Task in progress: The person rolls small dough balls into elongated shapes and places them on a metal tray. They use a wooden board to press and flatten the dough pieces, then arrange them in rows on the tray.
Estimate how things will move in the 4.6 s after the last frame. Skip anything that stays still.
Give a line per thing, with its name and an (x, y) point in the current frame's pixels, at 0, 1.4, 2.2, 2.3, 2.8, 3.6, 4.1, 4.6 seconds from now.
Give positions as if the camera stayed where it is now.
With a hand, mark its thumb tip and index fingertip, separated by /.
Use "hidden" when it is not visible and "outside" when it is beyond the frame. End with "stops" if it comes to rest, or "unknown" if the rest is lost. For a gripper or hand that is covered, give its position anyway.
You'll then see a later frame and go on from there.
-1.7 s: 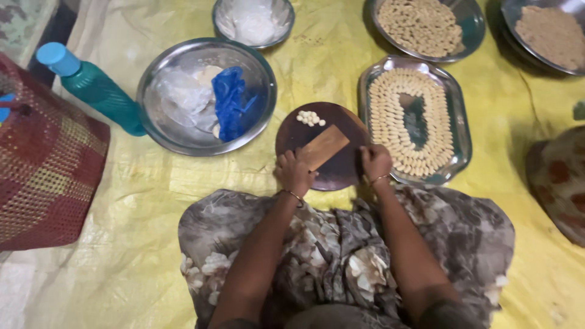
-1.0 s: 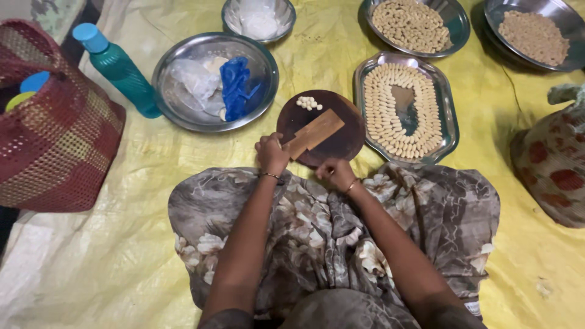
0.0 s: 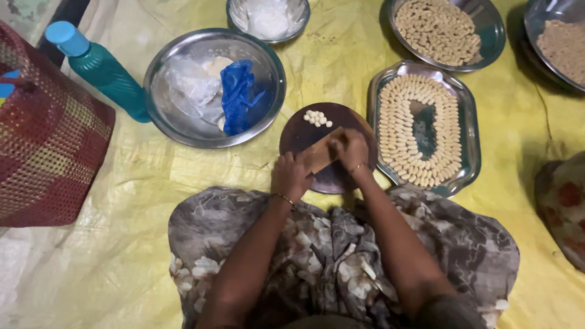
small dough piece: (333, 144) (315, 159) (317, 154) (319, 154) (325, 149) (327, 145) (351, 145) (432, 150)
right hand: (333, 139)/(341, 131) (307, 159)/(328, 138) (316, 150)/(339, 135) (318, 149)/(340, 134) (324, 144)/(344, 132) (324, 145)/(337, 135) (356, 137)/(355, 138) (435, 141)/(436, 145)

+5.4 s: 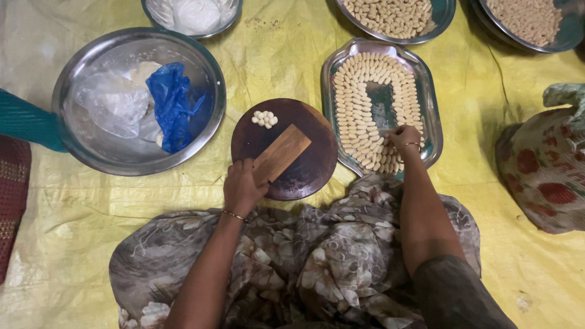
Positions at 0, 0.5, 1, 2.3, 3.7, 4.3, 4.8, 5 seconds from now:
steel tray of shaped dough: (381, 108) (381, 108) (380, 109) (402, 123) (400, 119) stops
small rectangular wooden board: (282, 154) (282, 153) (280, 154) (280, 155) (271, 160) (270, 158) (279, 148) (279, 148)
small dough piece: hidden hidden hidden hidden (271, 121) (281, 135) (269, 164) (271, 161)
right hand: (385, 135)/(393, 134) (376, 132)/(383, 130) (346, 171)/(352, 163) (339, 164)/(351, 162) (269, 124)/(269, 112) (282, 134)/(279, 129) (265, 170)/(272, 159) (267, 166)/(274, 157)

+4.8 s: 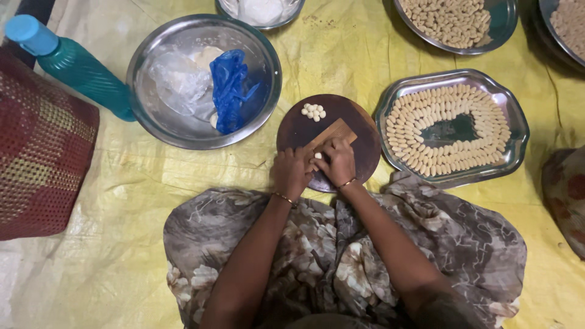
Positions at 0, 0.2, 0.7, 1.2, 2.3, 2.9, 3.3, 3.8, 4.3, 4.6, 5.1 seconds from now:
small rectangular wooden board: (329, 142) (329, 141) (324, 145) (325, 145) (331, 148) (329, 149) stops
small dough piece: (318, 155) (320, 153) (324, 147) (330, 142) (372, 128) (424, 146) (420, 149) hidden hidden hidden hidden
right hand: (313, 161)/(321, 151) (315, 158)/(323, 149) (320, 147)/(334, 133) (330, 138)/(344, 129) (377, 121)/(376, 120) (428, 137)/(430, 141) (422, 140)/(429, 141) (435, 122)/(440, 121) (325, 114)/(327, 102) (325, 112)/(322, 102) (323, 115)/(321, 112)

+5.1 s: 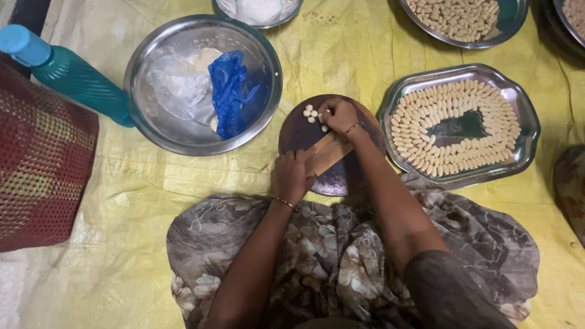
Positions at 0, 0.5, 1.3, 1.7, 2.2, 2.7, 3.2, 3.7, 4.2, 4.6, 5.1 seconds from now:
small dough piece: (327, 112) (330, 110) (331, 121) (319, 155) (324, 149) (332, 142) (337, 141) (339, 138) (429, 125) (437, 141) (433, 143)
right hand: (323, 114)/(322, 111) (329, 112)/(328, 105) (332, 120)/(334, 115) (312, 160)/(321, 146) (323, 146)/(338, 133) (332, 140)/(347, 131) (342, 135)/(349, 129) (336, 138)/(342, 137) (428, 122)/(432, 121) (435, 136)/(441, 136) (434, 134)/(440, 136)

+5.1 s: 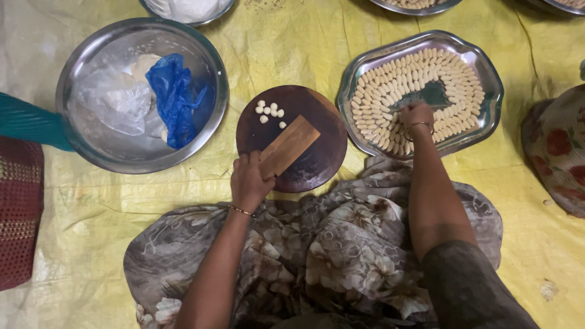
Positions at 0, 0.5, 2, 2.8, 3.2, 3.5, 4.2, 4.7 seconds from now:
small rectangular wooden board: (290, 146) (290, 146) (280, 154) (281, 147) stops
small dough piece: (282, 124) (282, 124) (280, 125) (281, 153) (283, 147) (285, 144) (297, 136) (289, 135)
right hand: (400, 108)/(406, 109) (406, 92)/(404, 92) (276, 129)/(287, 122) (273, 158)/(285, 136) (278, 148)/(297, 131) (281, 141)/(301, 125) (301, 132)/(309, 122) (286, 138)/(294, 134)

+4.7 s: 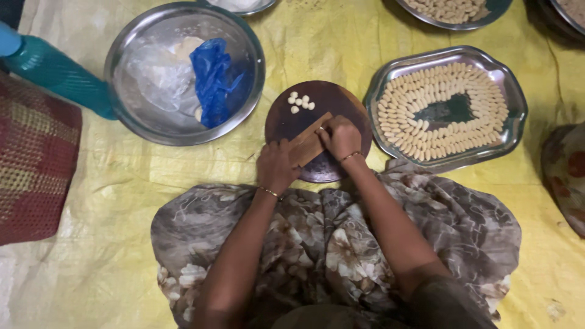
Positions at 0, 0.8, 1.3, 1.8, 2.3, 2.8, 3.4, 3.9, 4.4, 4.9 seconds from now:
small dough piece: (321, 129) (367, 108) (439, 115) (430, 126) (433, 128) hidden hidden hidden hidden hidden
right hand: (318, 131)/(325, 129) (373, 100)/(370, 97) (440, 109)/(442, 107) (430, 124)/(434, 122) (432, 124)/(435, 122) (396, 160)/(400, 156) (397, 150)/(404, 145) (396, 151)/(398, 149) (355, 110)/(357, 107) (310, 110)/(312, 103)

